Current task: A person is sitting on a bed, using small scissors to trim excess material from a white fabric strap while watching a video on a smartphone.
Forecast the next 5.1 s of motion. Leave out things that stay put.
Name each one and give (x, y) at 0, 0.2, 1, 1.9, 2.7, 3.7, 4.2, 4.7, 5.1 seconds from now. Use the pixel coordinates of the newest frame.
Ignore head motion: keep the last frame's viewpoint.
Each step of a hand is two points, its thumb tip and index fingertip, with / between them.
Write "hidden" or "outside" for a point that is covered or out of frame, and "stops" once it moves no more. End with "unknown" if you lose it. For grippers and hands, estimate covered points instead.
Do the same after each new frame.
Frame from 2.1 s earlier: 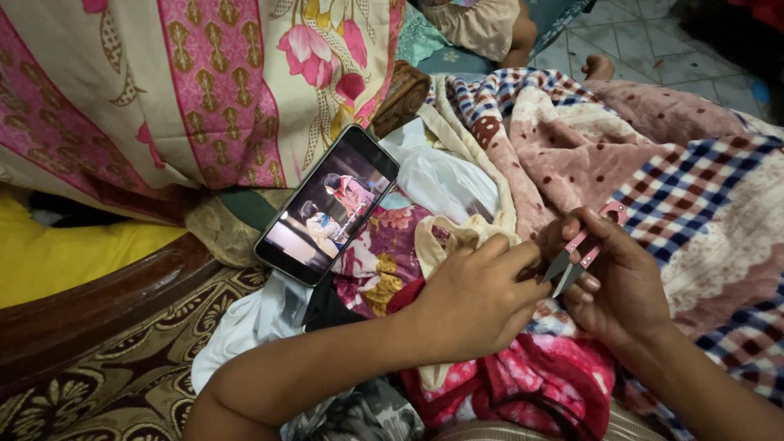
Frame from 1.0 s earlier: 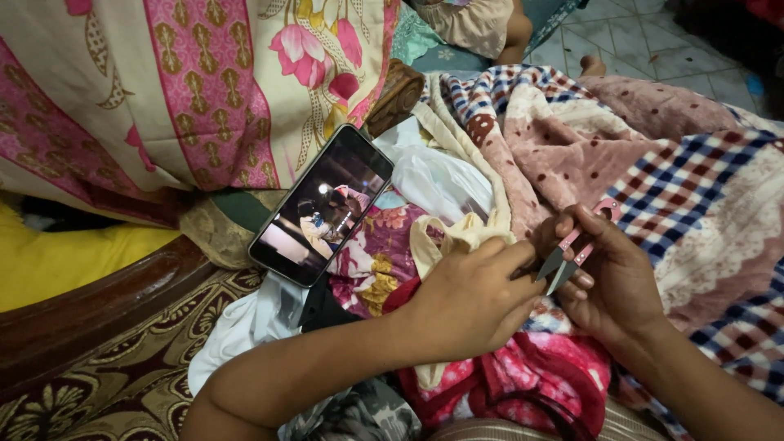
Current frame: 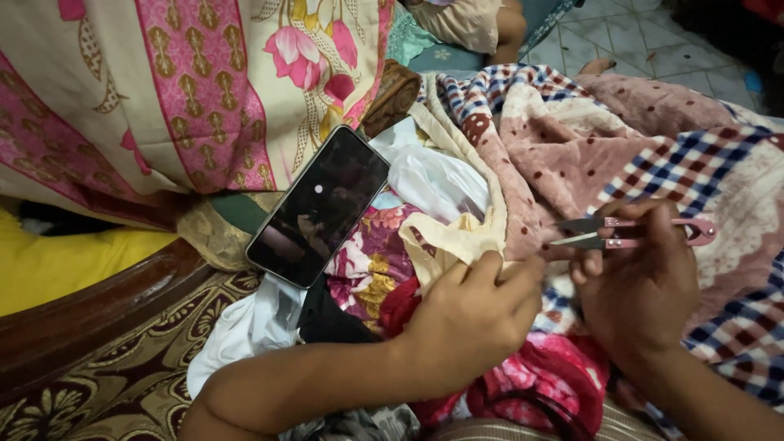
small pink-handled thread scissors: (628, 233) (622, 229) (588, 238) (587, 250) (591, 245) (587, 255) (587, 256) (581, 256) (593, 246)
off-white fabric strap: (462, 240) (463, 241) (466, 249) (467, 259) (479, 273) (480, 279) (478, 279) (476, 277) (472, 266)
left hand: (521, 286)/(523, 287) (521, 289)/(524, 287) (533, 300)/(521, 313) (537, 306)/(509, 305) (511, 296)/(515, 314) (525, 317)/(521, 325) (521, 311)/(518, 326) (524, 313)/(521, 326) (533, 312)/(521, 318)
right hand: (657, 208)/(625, 217) (668, 212)/(619, 214) (614, 173)/(584, 223) (608, 173)/(584, 240) (542, 218)/(567, 264) (542, 229)/(565, 274) (546, 225)/(564, 272) (541, 224)/(557, 272) (549, 220)/(575, 257)

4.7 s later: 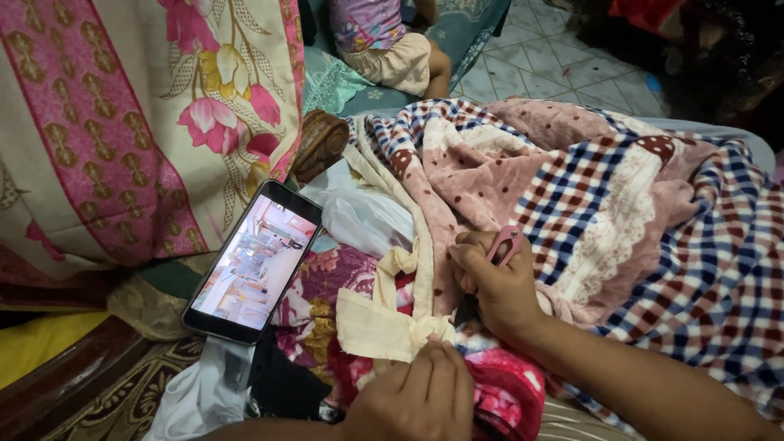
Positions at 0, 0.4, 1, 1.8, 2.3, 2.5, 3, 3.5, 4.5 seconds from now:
small pink-handled thread scissors: (491, 269) (500, 259) (569, 354) (582, 326) (510, 351) (520, 340) (616, 293) (490, 249) (488, 270)
off-white fabric strap: (398, 306) (394, 297) (392, 287) (412, 315) (406, 321) (391, 336) (371, 323) (378, 332) (396, 329)
pink plaid and polka-dot blanket: (595, 233) (595, 233) (574, 232) (572, 235) (561, 232) (561, 233) (545, 227) (552, 231) (583, 239)
left hand: (444, 332)/(444, 345) (451, 330)/(444, 338) (451, 343)/(469, 349) (421, 430)/(419, 421) (391, 373)/(388, 372) (449, 435)/(477, 399) (439, 337)/(442, 328) (430, 356)/(428, 378) (443, 365)/(447, 375)
right hand: (455, 246)/(473, 288) (461, 242)/(486, 272) (497, 380)/(547, 377) (511, 338)/(588, 323) (449, 353)/(446, 345) (459, 341)/(475, 337) (631, 258)/(549, 289) (514, 196)/(472, 235) (443, 265)/(471, 294)

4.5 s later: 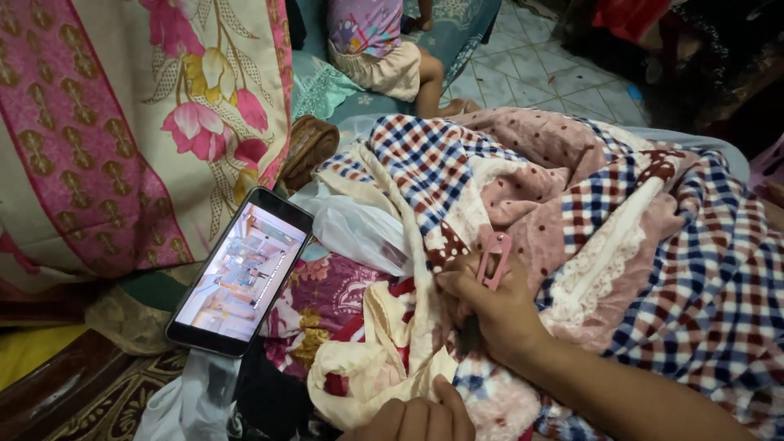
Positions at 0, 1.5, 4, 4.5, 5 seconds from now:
small pink-handled thread scissors: (485, 282) (471, 286) (465, 299) (459, 310) (480, 293)
right hand: (439, 277)/(468, 307) (426, 282)/(452, 313) (420, 295)/(457, 319) (413, 308)/(450, 333) (435, 288)/(437, 283)

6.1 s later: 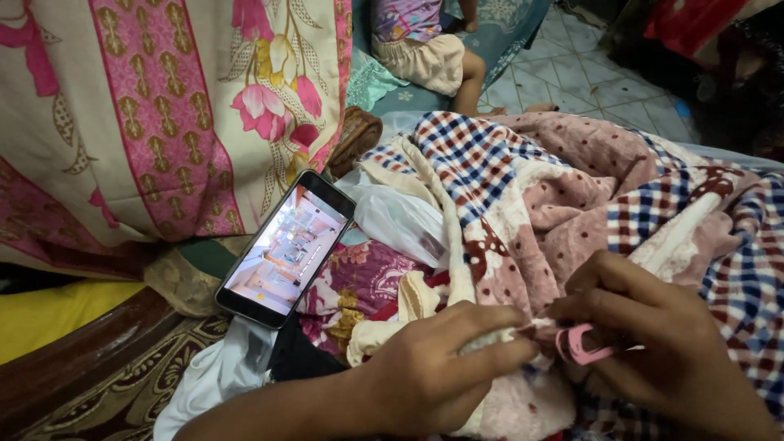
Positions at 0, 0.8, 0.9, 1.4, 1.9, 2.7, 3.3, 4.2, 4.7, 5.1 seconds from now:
small pink-handled thread scissors: (590, 345) (549, 344) (584, 352) (683, 330) (575, 339) (545, 343) (537, 347) (536, 349) stops
off-white fabric strap: (419, 306) (427, 305) (428, 305) (464, 360) (471, 364) stops
pink plaid and polka-dot blanket: (606, 245) (609, 251) (611, 251) (629, 262) (626, 262) stops
left hand: (489, 355)/(526, 351) (513, 372)/(527, 368) (509, 383)/(531, 368) (497, 413)/(534, 365) (498, 402)/(529, 345) (503, 396)/(534, 338) (500, 401)/(535, 332) (499, 407)/(536, 333) stops
right hand: (562, 341)/(551, 315) (542, 343)/(514, 320) (555, 350)/(527, 322) (740, 279)/(627, 323) (586, 356)/(580, 339) (546, 362)/(550, 332) (536, 355)/(543, 337) (541, 359)/(545, 341) (538, 357)/(544, 348) (529, 358)/(534, 337)

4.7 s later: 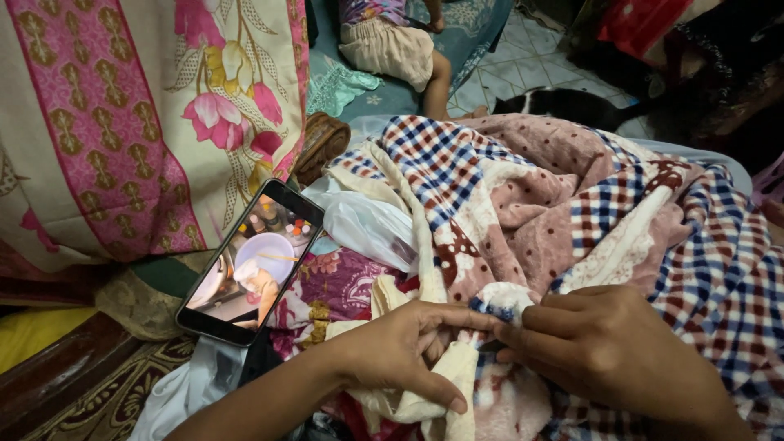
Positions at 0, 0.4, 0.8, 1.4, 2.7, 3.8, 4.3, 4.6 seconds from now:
small pink-handled thread scissors: (497, 343) (495, 341) (491, 345) (490, 382) (461, 403) (471, 399) (447, 409) (458, 426)
off-white fabric strap: (443, 360) (444, 360) (443, 360) (438, 361) (415, 380) (417, 372) (424, 371) (428, 376)
left hand: (463, 402)/(501, 329) (463, 403)/(502, 329) (460, 403)/(500, 326) (455, 418)/(499, 325) (454, 302)/(500, 319) (458, 342)/(503, 317) (451, 335)/(481, 328) (465, 337)/(495, 324)
right hand: (503, 347)/(509, 339) (494, 349)/(498, 328) (501, 347)/(501, 332) (481, 361)/(462, 343) (447, 376)/(436, 359) (456, 386)/(453, 354) (444, 392)/(446, 369) (464, 399)/(453, 374)

